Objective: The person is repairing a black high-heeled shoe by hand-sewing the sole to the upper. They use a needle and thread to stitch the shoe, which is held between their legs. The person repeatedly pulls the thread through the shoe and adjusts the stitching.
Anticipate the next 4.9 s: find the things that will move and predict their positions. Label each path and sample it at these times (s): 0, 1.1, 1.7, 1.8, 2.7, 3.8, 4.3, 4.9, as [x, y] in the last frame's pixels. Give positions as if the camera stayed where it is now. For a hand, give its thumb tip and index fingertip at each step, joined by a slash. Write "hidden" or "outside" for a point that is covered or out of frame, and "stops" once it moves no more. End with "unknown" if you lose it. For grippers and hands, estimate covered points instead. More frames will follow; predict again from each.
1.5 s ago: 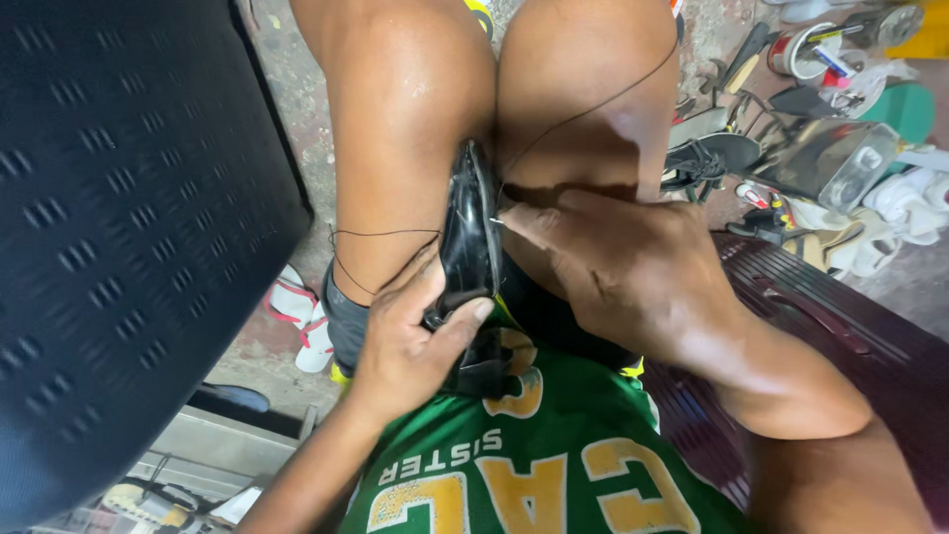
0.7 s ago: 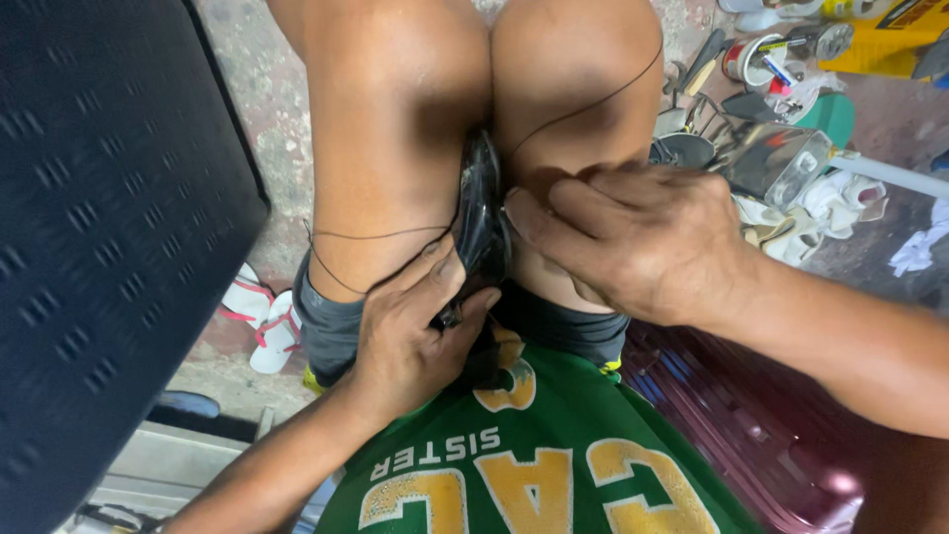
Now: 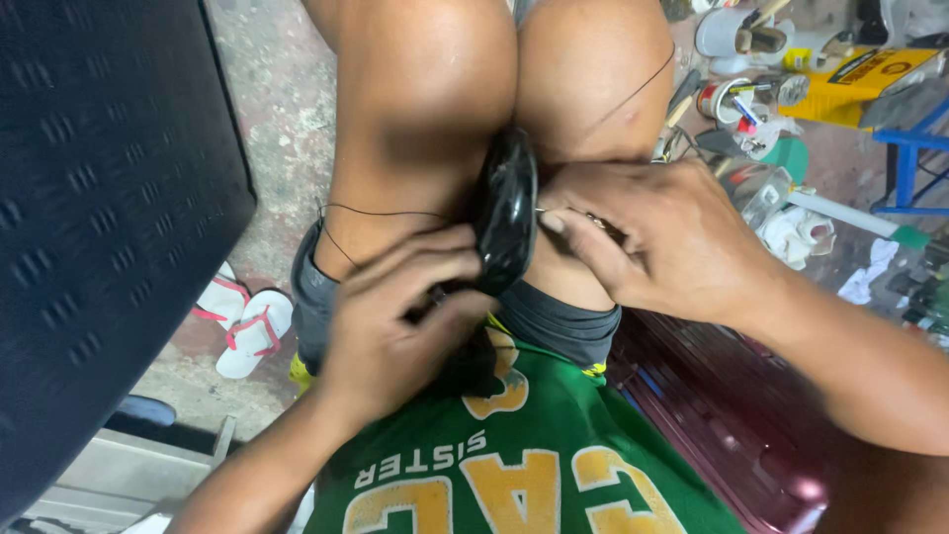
black high-heeled shoe: [501, 237] [557, 260] [557, 254] [559, 256] [572, 247] [723, 256] [740, 221] [736, 273]
stitching awl: [593, 224] [644, 269] hidden hidden hidden hidden hidden hidden
black sewing thread: [608, 113] [638, 149] [627, 135] [624, 136] [642, 136] [721, 161] [689, 318] [632, 214]
left hand: [462, 288]/[459, 263] [522, 260]/[534, 268] [539, 262]/[549, 254] [547, 261]/[555, 255] [548, 256]/[553, 259] [707, 280]/[719, 226] [710, 323]/[821, 237] [724, 313]/[814, 187]
right hand: [567, 216]/[560, 206] [648, 277]/[644, 262] [663, 273]/[663, 266] [663, 271]/[661, 263] [655, 239]/[709, 236] [658, 296]/[681, 210] [680, 288]/[692, 282] [765, 184]/[772, 165]

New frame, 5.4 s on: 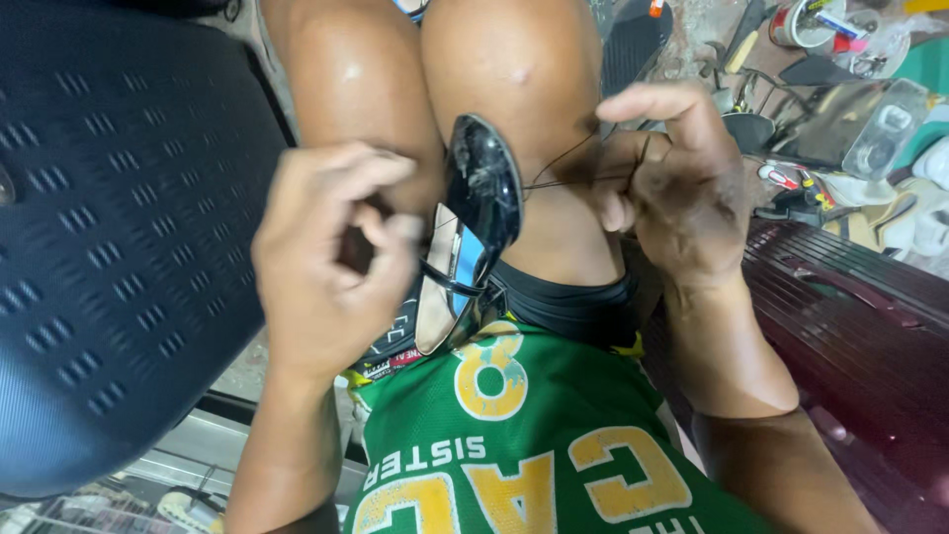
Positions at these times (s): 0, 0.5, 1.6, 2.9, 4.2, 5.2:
black high-heeled shoe: [474, 230] [458, 228] [459, 219] [458, 206] [479, 177] [433, 283]
stitching awl: hidden [568, 182] [547, 172] [650, 28] [574, 84] hidden
black sewing thread: [556, 171] hidden [386, 221] [535, 174] [521, 69] [521, 69]
left hand: [419, 223]/[404, 169] [371, 231]/[384, 233] [372, 222]/[360, 180] [420, 217]/[411, 211] [519, 248]/[483, 201] [412, 346]/[445, 251]
right hand: [648, 182]/[620, 113] [493, 217]/[512, 135] [497, 212]/[512, 116] [580, 91]/[576, 104] [537, 85]/[521, 120] [487, 271]/[450, 248]

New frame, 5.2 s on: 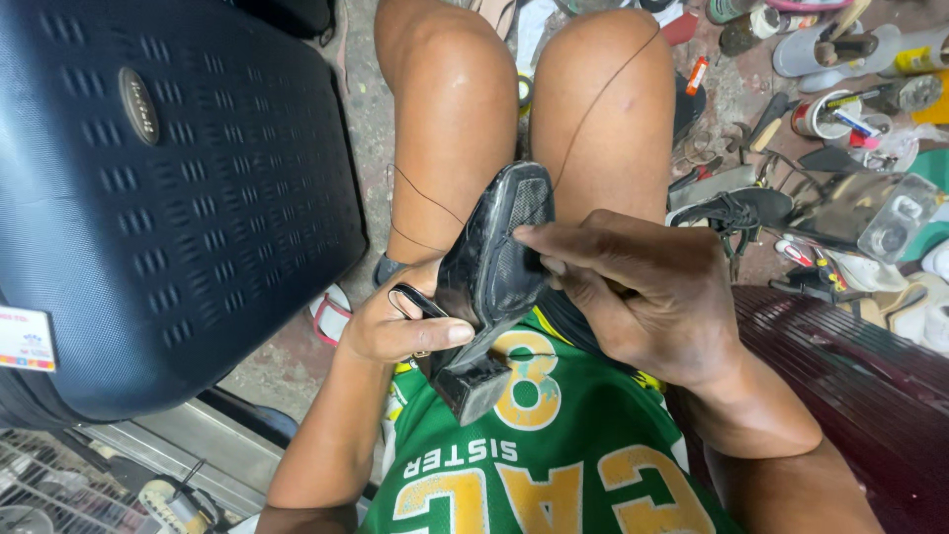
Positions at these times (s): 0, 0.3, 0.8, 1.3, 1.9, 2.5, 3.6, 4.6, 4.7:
black high-heeled shoe: [486, 282] [477, 283] [482, 255] [506, 227] [505, 226] [542, 244] [556, 245] [556, 237] [553, 233]
stitching awl: hidden hidden [502, 188] [517, 179] [600, 189] [680, 199] [695, 211] hidden hidden
black sewing thread: [586, 116] [586, 116] [586, 116] [586, 116] [586, 116] [586, 116] [436, 188] [435, 208] [435, 207]
left hand: [460, 338]/[500, 255] [452, 337]/[467, 309] [478, 298]/[477, 247] [487, 291]/[489, 255] [487, 292]/[496, 240] [278, 187]/[279, 170] [471, 226]/[485, 249] [549, 243]/[554, 247] [546, 246]/[551, 247]
right hand: [556, 261]/[532, 230] [557, 262]/[522, 235] [540, 207]/[513, 180] [550, 181]/[531, 172] [544, 183]/[543, 181] [649, 203]/[636, 193] [679, 212]/[645, 200] [651, 221]/[614, 212] [637, 226]/[610, 205]

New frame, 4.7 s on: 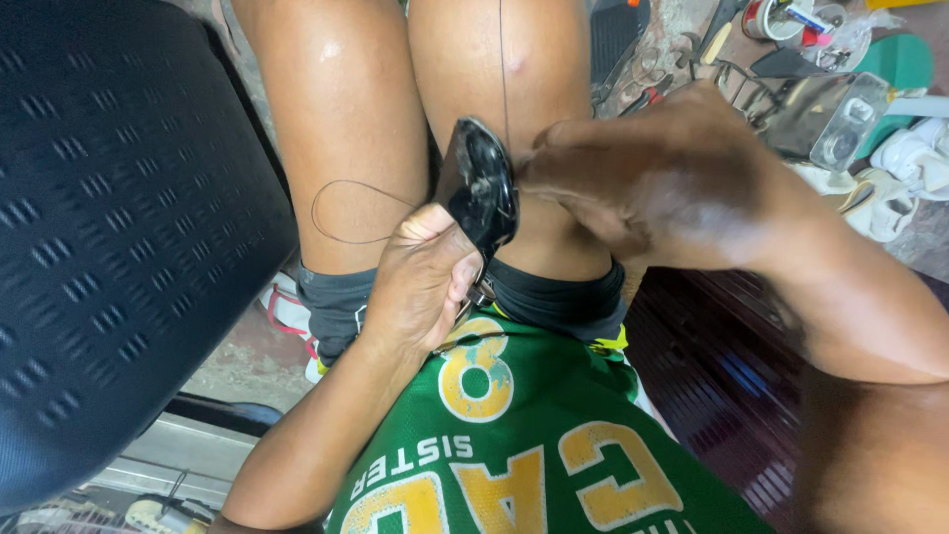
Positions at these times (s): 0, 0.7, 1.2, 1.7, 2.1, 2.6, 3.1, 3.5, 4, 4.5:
black high-heeled shoe: [479, 208] [485, 205] [515, 178] [542, 235] [544, 199] [573, 243] [557, 224] [551, 215] [475, 246] [472, 244]
stitching awl: hidden [545, 163] [596, 146] [660, 125] hidden hidden hidden hidden hidden hidden
black sewing thread: [356, 184] [507, 101] [547, 164] [507, 107] [555, 223] [557, 266] [556, 175] [546, 256] hidden hidden
left hand: [473, 223]/[478, 223] [463, 222]/[473, 221] [519, 236]/[499, 189] [545, 186]/[553, 167] [530, 232]/[542, 141] [600, 270]/[647, 113] [592, 259]/[605, 102] [577, 255]/[589, 108] [438, 243]/[425, 218] [402, 240]/[407, 227]
right hand: [556, 203]/[521, 187] [566, 180]/[637, 148] [596, 207]/[647, 160] [565, 162]/[584, 133] [599, 245]/[613, 236] [588, 198]/[600, 181] unknown

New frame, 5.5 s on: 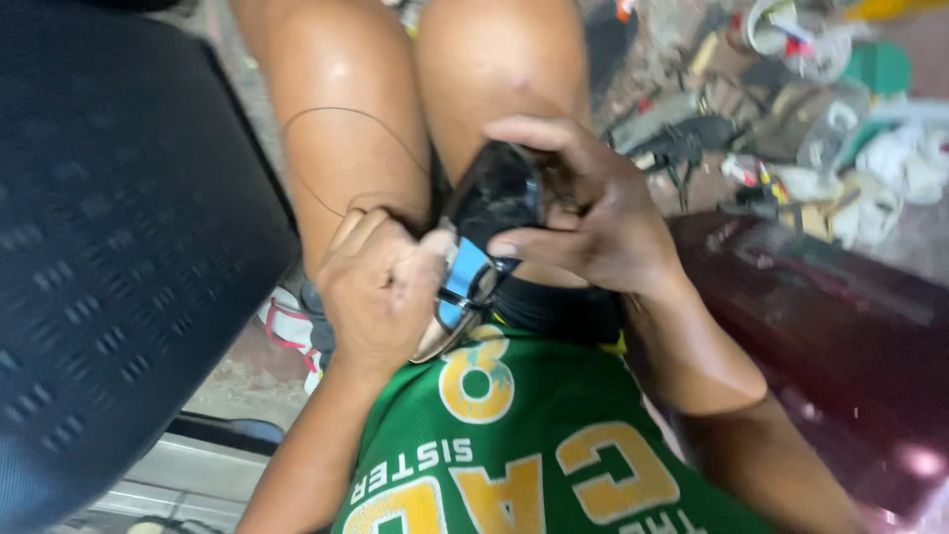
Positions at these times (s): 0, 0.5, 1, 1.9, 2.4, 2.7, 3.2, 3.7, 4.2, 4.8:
black high-heeled shoe: [483, 237] [495, 241] [477, 234] [446, 228] [437, 209] [429, 222] [463, 248] [433, 259] [439, 284] [433, 256]
stitching awl: hidden [595, 217] hidden hidden hidden hidden [583, 233] hidden hidden hidden
black sewing thread: [356, 114] [369, 122] [358, 120] [346, 122] [345, 122] [346, 134] [390, 151] [570, 226] [587, 229] [615, 233]
left hand: [442, 236]/[408, 268] [448, 241]/[409, 293] [426, 244]/[410, 295] [430, 244]/[421, 253] [441, 238]/[427, 256] [438, 242]/[417, 272] [437, 207]/[450, 154] [366, 211]/[431, 181] [389, 234]/[441, 195] [364, 200]/[436, 184]
right hand: [494, 252]/[501, 135] [541, 282]/[572, 111] [516, 250]/[534, 170] [502, 198]/[514, 176] [462, 177]/[476, 176] [430, 175]/[453, 175] [578, 203]/[570, 241] [804, 219]/[764, 231] [450, 281]/[467, 275] [833, 156]/[802, 153]

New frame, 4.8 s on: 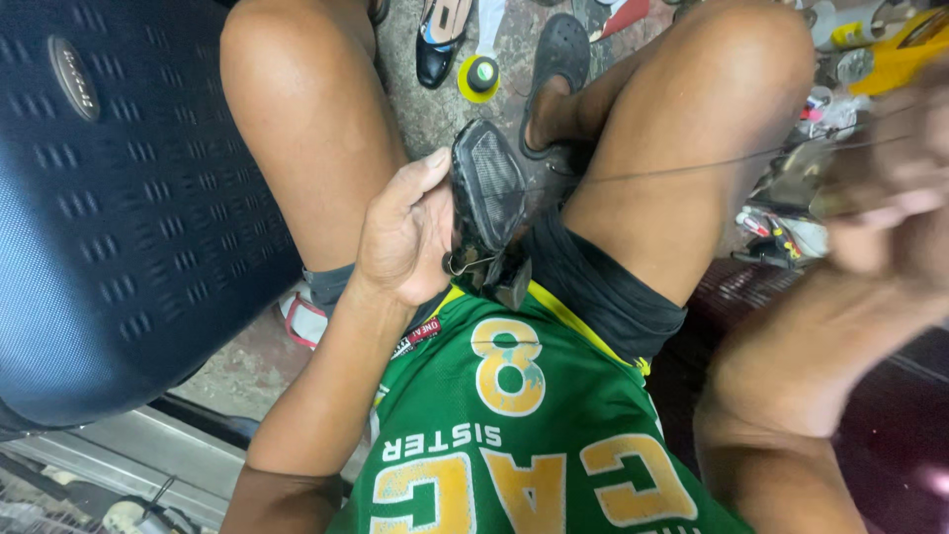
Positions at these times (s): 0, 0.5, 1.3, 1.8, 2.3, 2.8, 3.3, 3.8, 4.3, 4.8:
black high-heeled shoe: [488, 211] [484, 218] [488, 231] [506, 234] [566, 224] [551, 196] [554, 192] [559, 193] [538, 244] [542, 241]
stitching awl: hidden [709, 135] hidden hidden hidden hidden [605, 206] [607, 214] [648, 238] [657, 238]
black sewing thread: [667, 168] [614, 128] [593, 120] [593, 120] [593, 120] [593, 120] [593, 120] [593, 120] [558, 126] [535, 128]
left hand: [438, 148]/[499, 147] [424, 143]/[489, 148] [436, 166]/[508, 169] [464, 178]/[516, 173] [571, 242]/[572, 182] [580, 220]/[570, 167] [581, 214]/[576, 166] [585, 218]/[580, 168] [280, 194]/[298, 203] [489, 230]/[482, 199]
right hand: [861, 73]/[834, 81] [725, 122]/[709, 106] [527, 227]/[505, 202] [553, 238]/[523, 210] [653, 253]/[629, 232] [628, 218]/[602, 201] [625, 212]/[615, 212] [617, 219]/[626, 215] [668, 250]/[651, 245] [675, 246]/[655, 237]

